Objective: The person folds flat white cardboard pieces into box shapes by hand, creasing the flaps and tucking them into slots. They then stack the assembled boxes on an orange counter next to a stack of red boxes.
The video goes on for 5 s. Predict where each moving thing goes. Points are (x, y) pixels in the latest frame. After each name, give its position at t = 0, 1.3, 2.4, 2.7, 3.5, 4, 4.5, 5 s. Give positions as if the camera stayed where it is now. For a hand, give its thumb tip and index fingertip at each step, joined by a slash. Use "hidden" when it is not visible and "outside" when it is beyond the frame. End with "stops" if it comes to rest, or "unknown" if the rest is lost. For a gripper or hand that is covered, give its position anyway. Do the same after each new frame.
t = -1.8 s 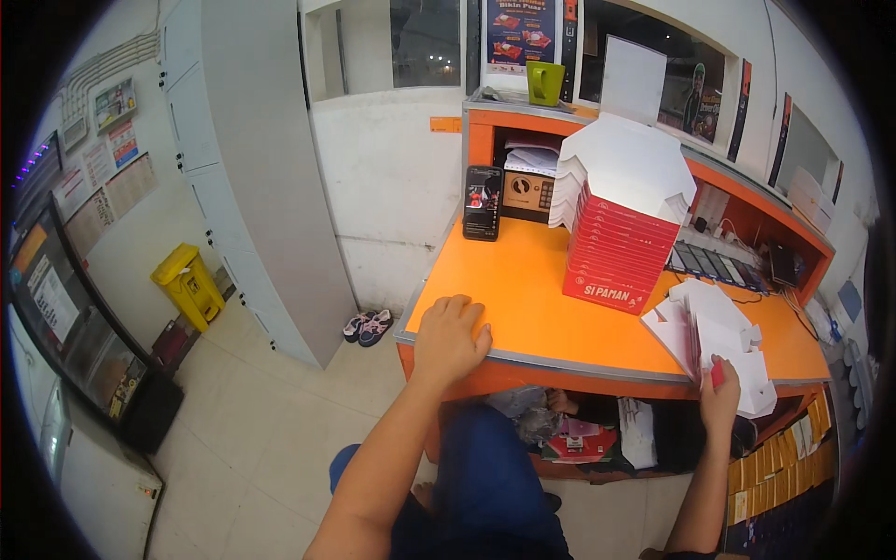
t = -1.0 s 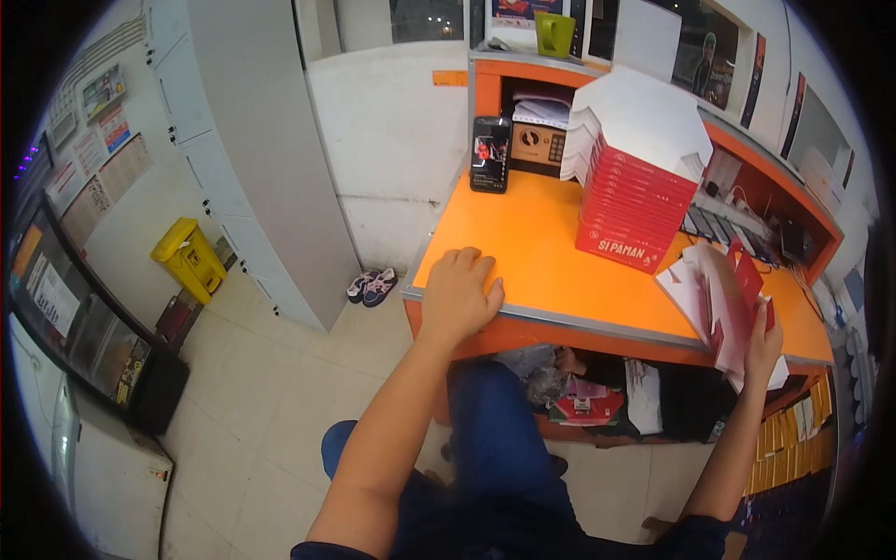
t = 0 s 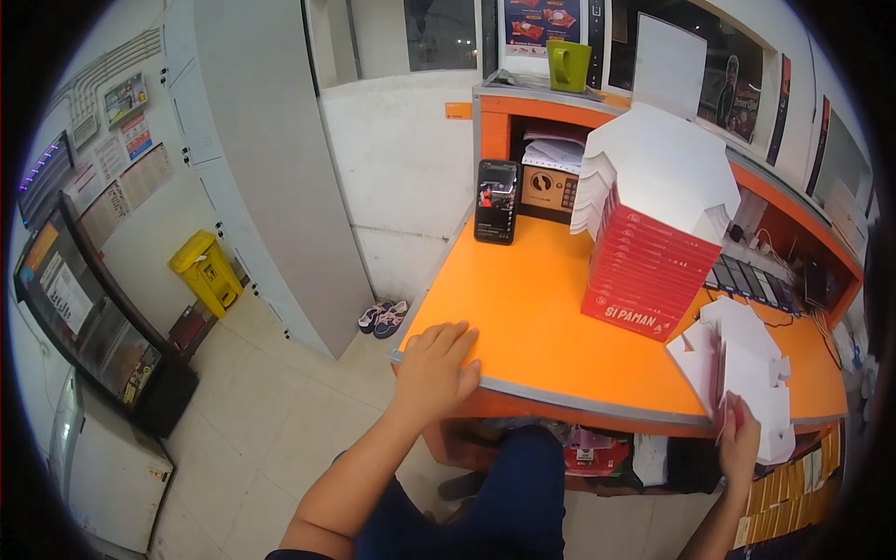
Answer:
red and white cardboard box: (731, 367) (723, 367) (737, 380) (772, 356) (585, 309) (378, 379) (362, 395) (352, 398)
left hand: (474, 364)/(472, 332) (468, 369)/(466, 337) (465, 374)/(462, 338) (467, 374)/(464, 338) (481, 425)/(493, 378) (372, 475)/(392, 444) (368, 491)/(362, 462) (358, 481)/(345, 453)
right hand: (734, 410)/(734, 398) (720, 417)/(730, 393) (758, 415)/(758, 398) (790, 394)/(791, 384) (617, 444)/(604, 421) (413, 503)/(412, 452) (379, 498)/(374, 484) (376, 494)/(375, 475)

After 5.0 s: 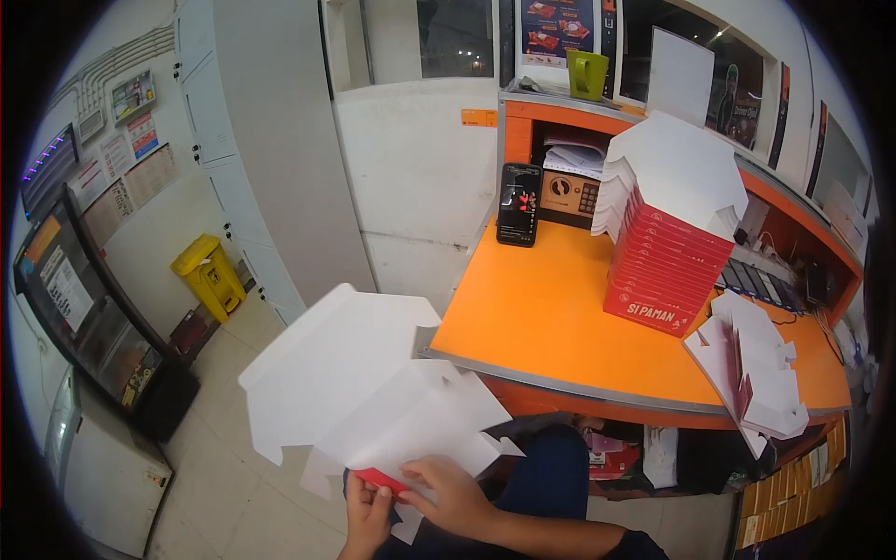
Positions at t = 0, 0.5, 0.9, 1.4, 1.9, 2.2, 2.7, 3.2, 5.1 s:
red and white cardboard box: (378, 399) (348, 409) (350, 408) (346, 404) (352, 411) (363, 414) (385, 430) (391, 436) (379, 453)
left hand: (383, 485)/(368, 457) (351, 471)/(340, 451) (372, 486)/(355, 461) (365, 488)/(352, 472) (381, 496)/(357, 476) (382, 495)/(367, 480) (386, 497)/(375, 487) (396, 501)/(378, 481) (334, 494)/(301, 467)
right hand: (404, 498)/(403, 478) (406, 503)/(412, 501) (402, 494)/(406, 489) (396, 500)/(395, 494) (402, 502)/(403, 497) (402, 504)/(405, 501) (402, 506)/(407, 498) (401, 514)/(408, 505) (352, 491)/(357, 482)

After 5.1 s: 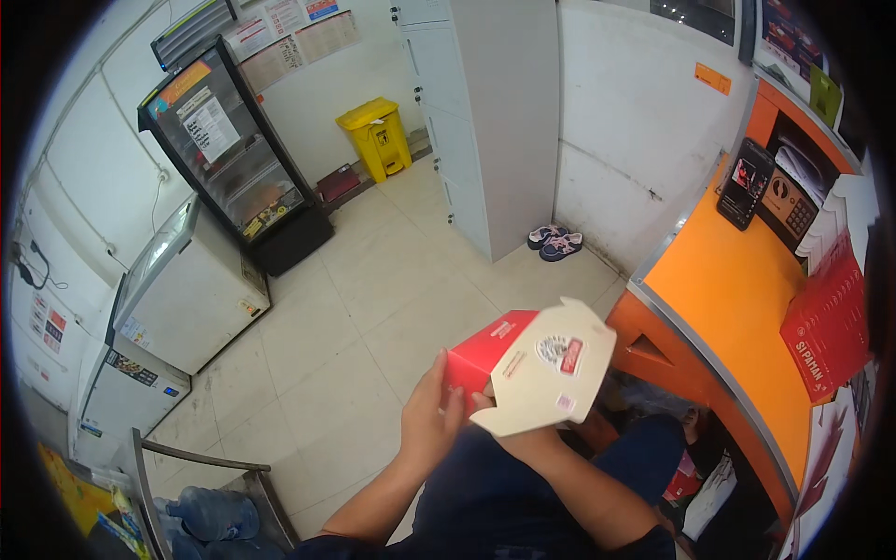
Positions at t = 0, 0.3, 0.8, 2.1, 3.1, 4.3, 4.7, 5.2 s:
red and white cardboard box: (529, 367) (528, 365) (519, 359) (478, 400) (476, 383) (513, 413) (506, 427) (522, 389)
left hand: (459, 390)/(439, 350) (464, 389)/(439, 345) (469, 391)/(431, 342) (453, 383)/(465, 361) (489, 394)/(502, 381) (491, 418)/(498, 387) (494, 418)/(502, 396) (504, 408)/(512, 380)
right hand: (480, 395)/(489, 386) (484, 391)/(491, 377) (489, 384)/(494, 364) (509, 438)/(497, 410) (515, 420)/(519, 388) (521, 414)/(517, 401) (513, 425)/(504, 410) (499, 440)/(515, 390)

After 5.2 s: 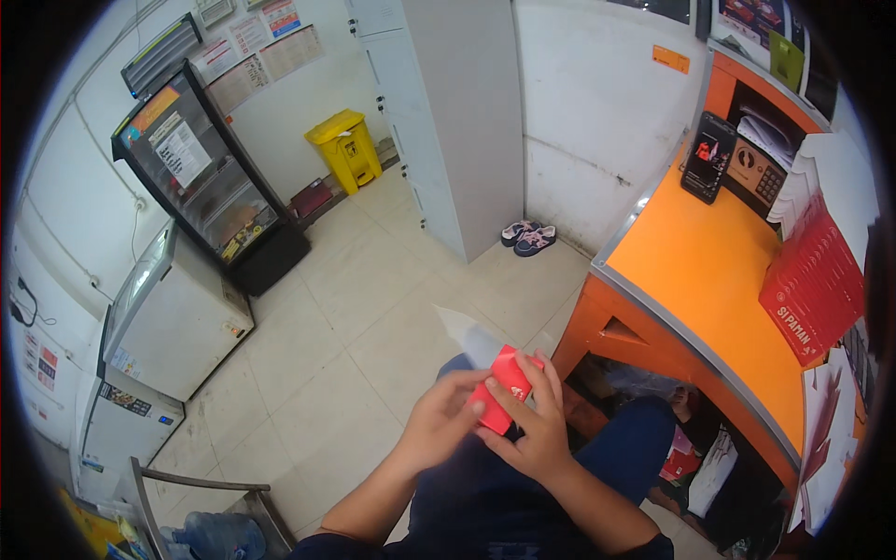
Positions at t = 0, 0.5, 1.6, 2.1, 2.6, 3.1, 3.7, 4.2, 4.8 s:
red and white cardboard box: (497, 381) (485, 390) (554, 308) hidden hidden hidden (860, 220) stops
left hand: (481, 401)/(487, 372) (488, 412)/(488, 406) (444, 366)/(448, 362) (805, 226)/(807, 186) (836, 206)/(827, 187) (829, 204)/(817, 192) (821, 208)/(807, 194) (818, 212)/(810, 197) (817, 219)/(803, 205)
right hand: (479, 433)/(489, 382) (496, 422)/(493, 387) (578, 409)/(607, 356) unknown

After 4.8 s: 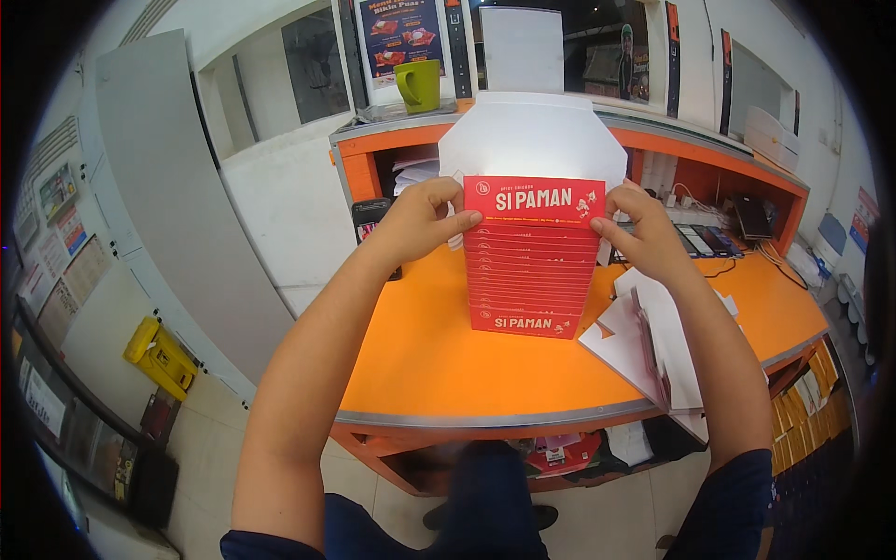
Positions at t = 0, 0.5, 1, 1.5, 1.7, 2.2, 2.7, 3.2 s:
left hand: (478, 219)/(456, 220) (475, 215)/(465, 197) (460, 178)/(478, 172) (463, 193)/(472, 195) (461, 198)/(474, 190) (467, 209)/(469, 185) (466, 234)/(466, 203) (474, 254)/(460, 214)
right hand: (594, 222)/(611, 226) (593, 222)/(593, 194) (606, 183)/(590, 179) (601, 203)/(577, 199) (601, 198)/(575, 191) (608, 213)/(589, 205) (602, 229)/(587, 217) (609, 220)/(590, 225)

